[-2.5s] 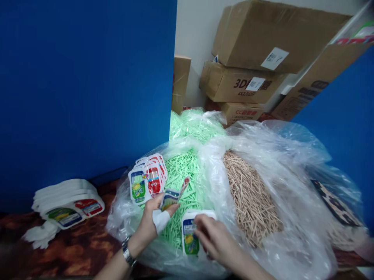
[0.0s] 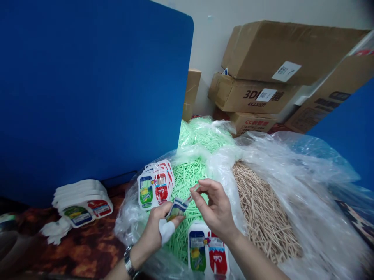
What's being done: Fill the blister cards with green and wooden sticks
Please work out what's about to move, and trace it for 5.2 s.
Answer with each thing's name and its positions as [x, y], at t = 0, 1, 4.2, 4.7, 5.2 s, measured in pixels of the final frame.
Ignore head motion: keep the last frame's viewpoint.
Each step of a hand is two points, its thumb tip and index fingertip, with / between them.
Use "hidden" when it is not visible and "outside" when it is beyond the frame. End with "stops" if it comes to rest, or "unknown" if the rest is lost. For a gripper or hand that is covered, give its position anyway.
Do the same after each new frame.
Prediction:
green and red printed blister card: [180, 207] [153, 192] [158, 192] stops
green and red printed blister card: [207, 252] [207, 252] hidden [233, 222] [234, 221]
left hand: [183, 216]/[180, 219] [148, 187]/[137, 175] unknown
right hand: [195, 195]/[199, 184] [216, 239]/[219, 229] [263, 193]/[257, 200] [271, 197]/[265, 199] [262, 196]/[259, 199]

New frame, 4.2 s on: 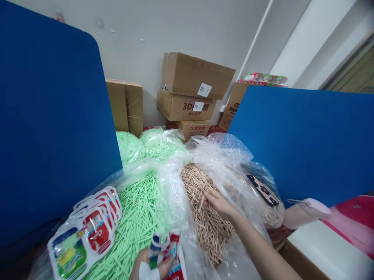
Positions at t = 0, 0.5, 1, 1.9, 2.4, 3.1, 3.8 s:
green and red printed blister card: hidden [166, 243] [168, 240] [168, 242] [175, 234] [176, 240] [175, 234]
bunch of wooden sticks: [205, 198] [208, 198] [203, 199] [205, 197] [207, 195] [201, 200] [199, 207]

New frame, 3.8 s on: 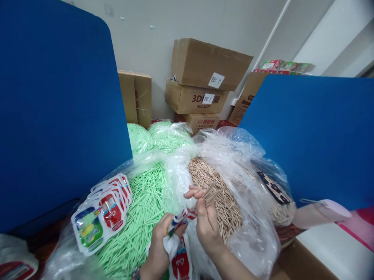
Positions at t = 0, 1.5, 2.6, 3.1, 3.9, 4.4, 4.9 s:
green and red printed blister card: [181, 221] [150, 232] [162, 254] [155, 238] [147, 234] [145, 219] [144, 222]
bunch of green sticks: hidden hidden [139, 212] [152, 192] [147, 194] [163, 183] [156, 195]
left hand: [184, 225]/[184, 231] [151, 239]/[141, 249] [157, 275]/outside [151, 250]/[140, 262] [144, 243]/[138, 253] [139, 233]/[135, 242] [140, 232]/[140, 232]
right hand: [201, 200]/[193, 201] [151, 218]/[150, 222] [141, 223]/[142, 223] [148, 197]/[150, 203] [143, 198]/[143, 202] [160, 181]/[155, 184] [150, 198]/[143, 201]

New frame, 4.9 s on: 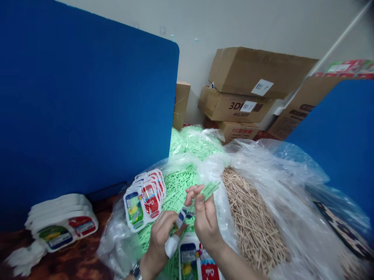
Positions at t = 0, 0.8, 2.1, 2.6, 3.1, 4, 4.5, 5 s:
green and red printed blister card: [183, 217] [185, 210] [143, 203] stops
green and red printed blister card: [199, 262] [199, 262] [199, 262] [203, 239] [202, 239] [201, 234] [203, 235] [222, 230]
bunch of green sticks: [205, 194] [186, 206] hidden hidden hidden hidden hidden hidden
left hand: [181, 224]/[182, 224] [182, 220]/[182, 218] [140, 195]/[133, 189] [193, 260]/[180, 213] [206, 247]/[199, 255] [211, 244]/[204, 234] [213, 245]/[208, 240] [232, 240]/[224, 241]
right hand: [199, 195]/[192, 196] [190, 214]/[194, 184] [209, 248]/[211, 239] [205, 227]/[208, 237] [208, 231]/[212, 241] [262, 228]/[257, 225] [266, 225]/[261, 225] [258, 221]/[255, 230]

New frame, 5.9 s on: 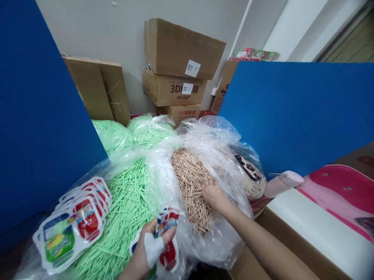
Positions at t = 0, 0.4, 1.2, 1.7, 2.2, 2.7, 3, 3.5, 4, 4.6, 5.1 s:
green and red printed blister card: [167, 222] [167, 215] [161, 219] [163, 220] [164, 219] [173, 213] [172, 213] [168, 214] [162, 215] [154, 212] [131, 247]
bunch of wooden sticks: [205, 189] [204, 196] [200, 191] [198, 189] [196, 192] [203, 182] [196, 187] hidden hidden hidden hidden
left hand: [173, 225]/[170, 227] [175, 220]/[171, 224] [169, 223]/[166, 223] [170, 226]/[168, 227] [173, 225]/[170, 226] [177, 221]/[176, 218] [178, 221]/[176, 218] [171, 213]/[168, 219] [159, 212]/[160, 217] [151, 218]/[151, 224] [139, 252]/[124, 269]

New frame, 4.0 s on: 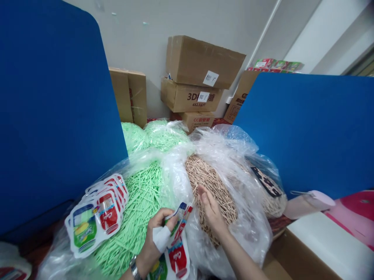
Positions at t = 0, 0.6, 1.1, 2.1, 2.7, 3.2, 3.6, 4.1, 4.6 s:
green and red printed blister card: [178, 219] [172, 215] [148, 246] [149, 241] [152, 251] [151, 247] [150, 250] [147, 245] [142, 223]
bunch of green sticks: hidden hidden hidden [146, 196] [152, 189] [145, 195] [154, 185] [153, 195] [163, 182]
left hand: [175, 216]/[175, 221] [169, 220]/[169, 226] [155, 253]/[142, 267] [142, 255]/[129, 266] [142, 268]/[134, 278] [142, 266]/[132, 276] [143, 268]/[132, 279] [141, 260]/[128, 273] [138, 236]/[133, 246]
right hand: [201, 196]/[195, 188] [180, 213]/[177, 206] [151, 237]/[151, 240] [143, 202]/[143, 203] [148, 187]/[149, 193] [145, 200]/[145, 200] [152, 189]/[153, 191] [150, 196]/[151, 197] [157, 176]/[156, 180]

